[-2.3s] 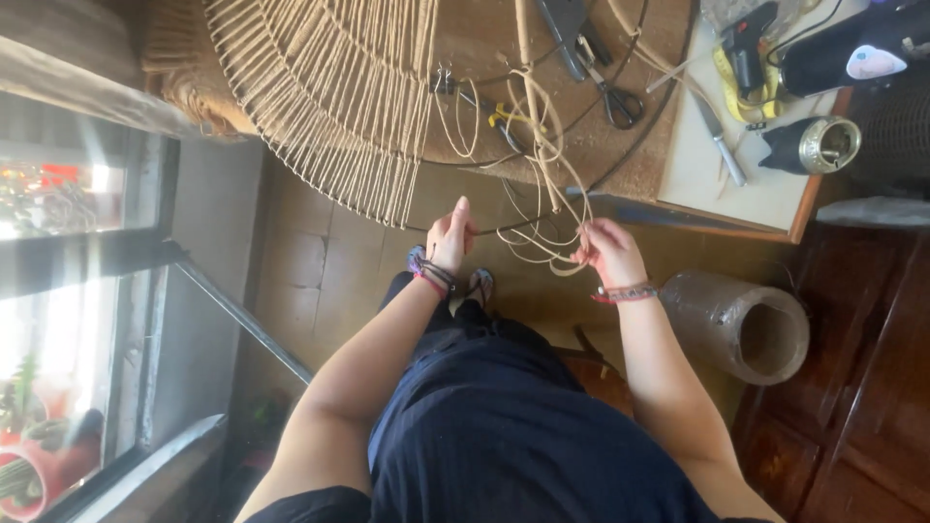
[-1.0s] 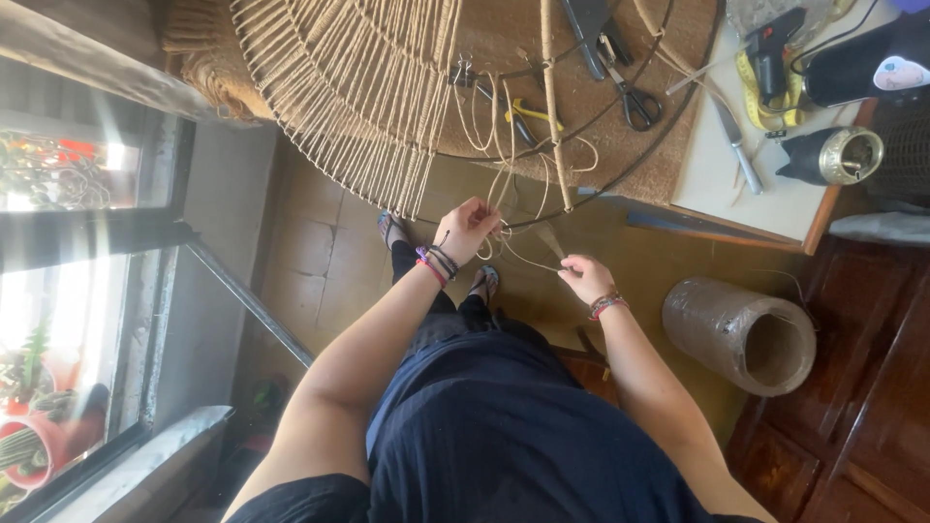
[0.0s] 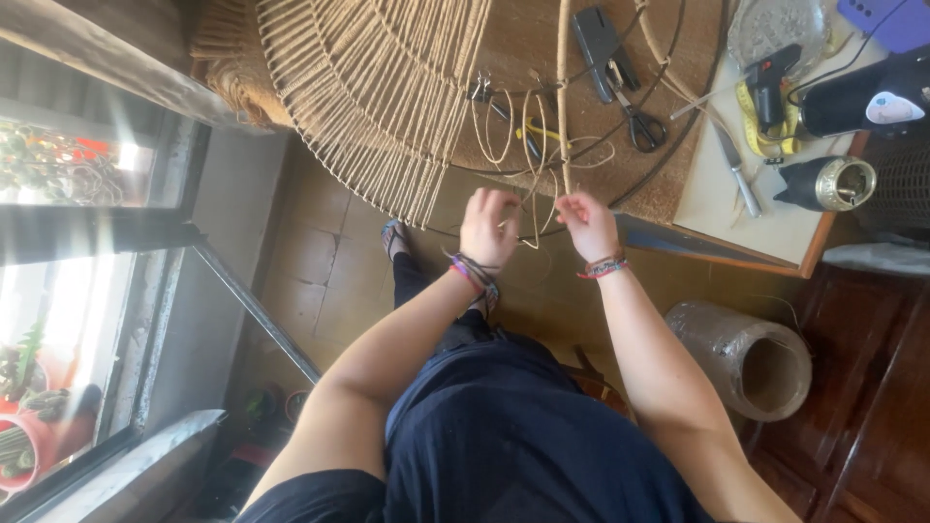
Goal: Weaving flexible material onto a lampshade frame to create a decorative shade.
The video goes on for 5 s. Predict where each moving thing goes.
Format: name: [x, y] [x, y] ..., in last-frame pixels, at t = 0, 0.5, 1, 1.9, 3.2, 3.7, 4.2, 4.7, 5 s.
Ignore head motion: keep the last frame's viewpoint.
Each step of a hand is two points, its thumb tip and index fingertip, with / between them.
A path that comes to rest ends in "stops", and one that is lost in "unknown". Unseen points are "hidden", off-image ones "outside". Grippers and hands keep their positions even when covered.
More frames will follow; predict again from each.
long tan paper cord: [533, 196] [502, 192] [527, 214] [533, 203] [546, 233] [539, 248] [537, 254] [542, 259] [537, 247]
left hand: [514, 215]/[516, 202] [464, 200]/[458, 195] [495, 239]/[487, 208] [543, 155]/[522, 127] [526, 311]/[524, 308] [539, 264]/[547, 250] [519, 231]/[543, 219] [512, 247]/[539, 231] [528, 281]/[545, 266]
right hand: [558, 206]/[557, 202] [566, 232]/[560, 228] [569, 244]/[563, 240] [555, 237]/[549, 235] [582, 262]/[559, 261] [568, 316]/[562, 323] [554, 329]/[551, 339] [588, 348]/[580, 344] [562, 301]/[555, 315]

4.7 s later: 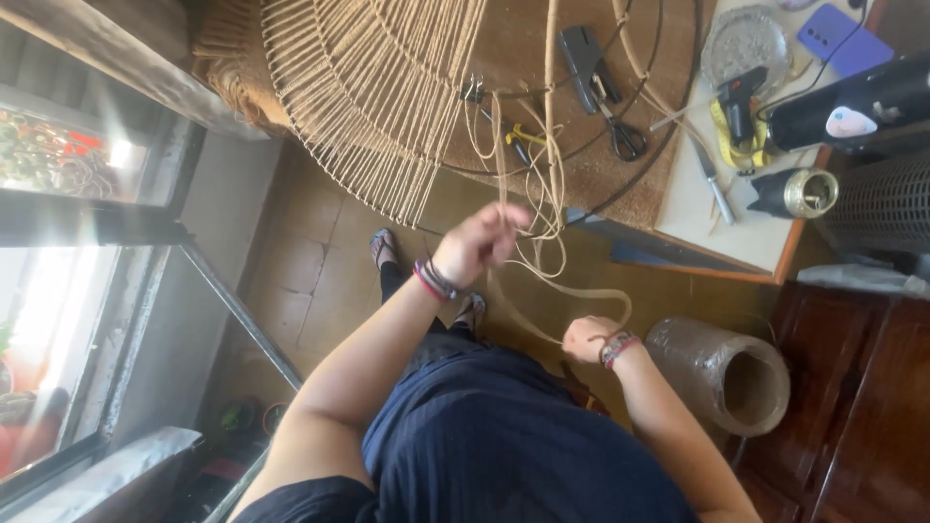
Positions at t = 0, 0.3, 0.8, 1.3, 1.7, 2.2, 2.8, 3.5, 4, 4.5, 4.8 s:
long tan paper cord: [530, 254] [526, 241] [527, 246] [540, 245] [530, 243] [535, 242] [532, 244] [535, 239] [526, 232] [521, 223] [526, 273]
left hand: [502, 237]/[528, 223] [516, 273]/[533, 260] [518, 244]/[537, 227] [551, 315]/[553, 324] [509, 223]/[538, 222] [521, 248]/[541, 256] [545, 315]/[547, 324] [517, 262]/[548, 257] [524, 305]/[546, 313] [514, 296]/[530, 305] [516, 226]/[534, 204]
right hand: [572, 346]/[564, 342] [548, 295]/[540, 309] [556, 292]/[550, 293] [596, 236]/[553, 239] [548, 314]/[548, 324] [552, 303]/[547, 317] [587, 253]/[553, 250] [553, 312]/[542, 319] [568, 271]/[557, 281] [589, 240]/[554, 241] [559, 322]/[563, 333]

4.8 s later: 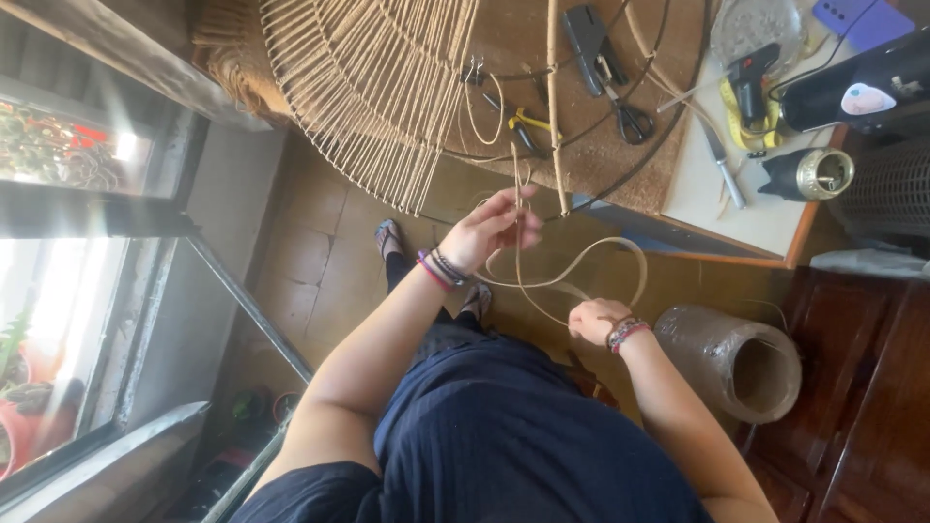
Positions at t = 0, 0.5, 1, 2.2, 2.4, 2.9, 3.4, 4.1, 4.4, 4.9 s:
long tan paper cord: [530, 269] [540, 247] [514, 263] [527, 199] [519, 216] [501, 215] [493, 225] [494, 225] [499, 230] [496, 256]
left hand: [520, 221]/[538, 199] [525, 237]/[546, 229] [507, 230]/[498, 208] [533, 207]/[554, 220] [523, 285]/[514, 293] [513, 280]/[510, 279] [486, 241]/[512, 211] [505, 252]/[523, 242] [508, 294]/[520, 302] [497, 222]/[526, 217]
right hand: [564, 318]/[568, 329] [557, 298]/[553, 309] [573, 329]/[567, 327] [532, 274]/[530, 275] [566, 223]/[537, 220] [543, 247]/[521, 243] [513, 303]/[505, 308] [536, 294]/[525, 297] [559, 270]/[540, 272] [531, 306]/[519, 303]

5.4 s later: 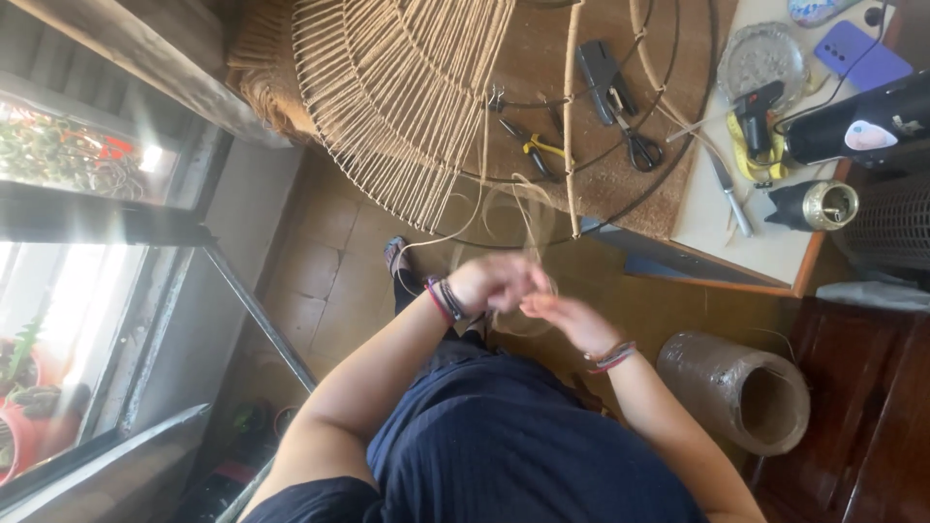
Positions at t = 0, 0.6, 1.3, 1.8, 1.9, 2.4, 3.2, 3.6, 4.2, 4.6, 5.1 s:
long tan paper cord: [516, 247] [510, 253] [519, 258] [509, 258] [504, 266] [523, 261] [523, 244] [529, 249] [512, 257] [519, 255] [503, 276]
left hand: [514, 263]/[536, 273] [522, 294]/[531, 290] [533, 317]/[543, 317] [523, 291]/[533, 282] [508, 251]/[534, 236] [475, 157]/[451, 132] [517, 239]/[548, 225] [522, 241]/[550, 232] [521, 313]/[523, 320] [510, 313]/[528, 318] [500, 253]/[530, 251]
right hand: [550, 308]/[529, 300] [564, 289]/[547, 300] [594, 273]/[558, 250] [558, 294]/[543, 299] [547, 321]/[542, 326] [571, 335]/[564, 338] [547, 316]/[543, 321] [546, 309]/[535, 309] [572, 274]/[551, 281] [569, 281]/[546, 286] [534, 325]/[533, 335]

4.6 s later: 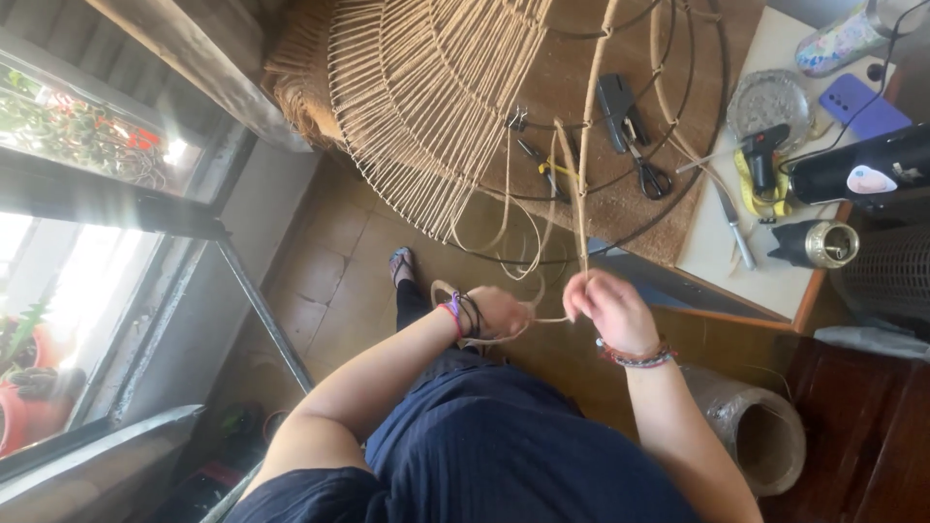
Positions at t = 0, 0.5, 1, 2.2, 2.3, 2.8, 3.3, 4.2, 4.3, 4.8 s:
long tan paper cord: [535, 269] [517, 288] [518, 289] [517, 283] [512, 274] [540, 301] [554, 302] [488, 175] [491, 159] [469, 198]
black binder clip: [517, 121] [517, 121] [517, 121] [517, 121] [517, 121] [517, 121] [517, 121] [544, 119] [564, 103] [637, 136]
left hand: [521, 324]/[538, 331] [519, 264]/[547, 265] [515, 264]/[541, 257] [522, 263]/[541, 277] [531, 307]/[532, 323] [514, 318]/[534, 319] [525, 297]/[541, 276] [519, 164]/[523, 185] [517, 157]/[521, 179] [487, 185]/[491, 196]
right hand: [582, 297]/[560, 300] [542, 339]/[541, 349] [555, 331]/[552, 342] [550, 335]/[546, 329] [565, 309]/[545, 296] [588, 281]/[554, 272] [592, 259]/[560, 258] [545, 118]/[550, 105] [564, 108]/[570, 88] [633, 122]/[625, 105]

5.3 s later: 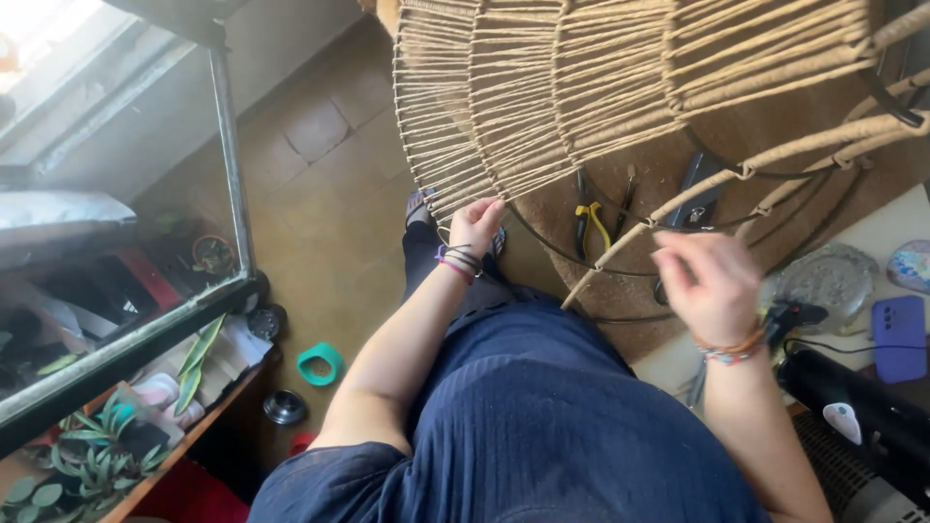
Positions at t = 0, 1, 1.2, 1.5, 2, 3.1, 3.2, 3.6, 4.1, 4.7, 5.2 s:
long tan paper cord: [480, 208] [527, 218] [567, 233] [611, 339] [495, 313] [502, 305] [517, 314] [522, 301] [509, 316] [492, 303] [492, 282]
left hand: [501, 203]/[503, 201] [514, 221]/[527, 223] [537, 187]/[544, 212] [530, 231]/[537, 247] [501, 278]/[481, 305] [490, 301]/[477, 300] [486, 296]/[471, 291] [498, 293]/[474, 307] [487, 307]/[465, 300] [484, 299]/[476, 298] [488, 300]/[479, 302]
right hand: [660, 248]/[658, 236] [580, 198]/[574, 205] [588, 268]/[573, 270] [700, 423]/[676, 424] [484, 336]/[482, 343] [528, 319]/[511, 308] [565, 322]/[548, 308] [508, 323]/[500, 319] [521, 324]/[524, 300] [531, 338]/[514, 347] [483, 349]/[474, 352]

